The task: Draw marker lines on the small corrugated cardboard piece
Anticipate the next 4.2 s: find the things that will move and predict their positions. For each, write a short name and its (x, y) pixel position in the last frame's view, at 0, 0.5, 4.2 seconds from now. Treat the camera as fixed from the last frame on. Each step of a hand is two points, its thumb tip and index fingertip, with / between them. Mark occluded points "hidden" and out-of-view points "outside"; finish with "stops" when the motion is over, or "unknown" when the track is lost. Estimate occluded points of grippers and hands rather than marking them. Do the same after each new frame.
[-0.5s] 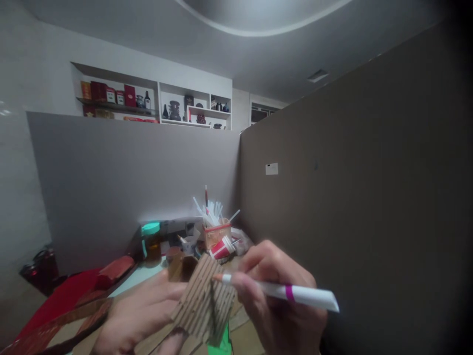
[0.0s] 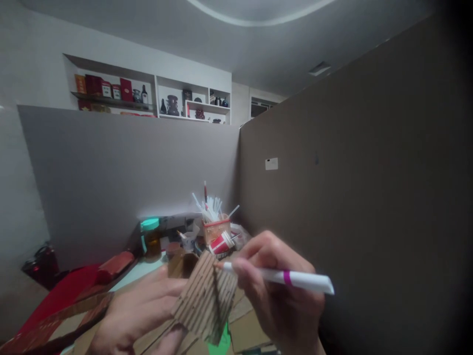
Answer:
white marker with purple band: (276, 277) (287, 281) (299, 326)
right hand: (234, 261)/(250, 294) (239, 264)/(252, 296) (247, 293)/(253, 322)

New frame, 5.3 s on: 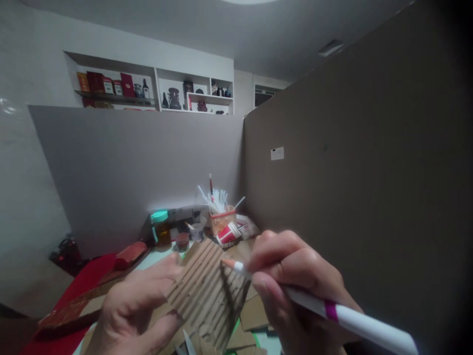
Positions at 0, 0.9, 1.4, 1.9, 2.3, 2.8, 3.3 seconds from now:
small corrugated cardboard piece: (208, 294) (208, 295) (204, 294) (193, 299) outside hidden outside
white marker with purple band: (310, 303) (314, 308) (326, 299) (327, 276) (300, 265) outside outside
left hand: (187, 302)/(195, 321) (184, 298)/(195, 326) (184, 306)/(200, 309) (167, 310)/(178, 321) outside unknown
right hand: (249, 272)/(269, 307) (251, 272)/(274, 303) (261, 263)/(277, 293) (271, 259)/(272, 269) (260, 247)/(255, 257) outside outside

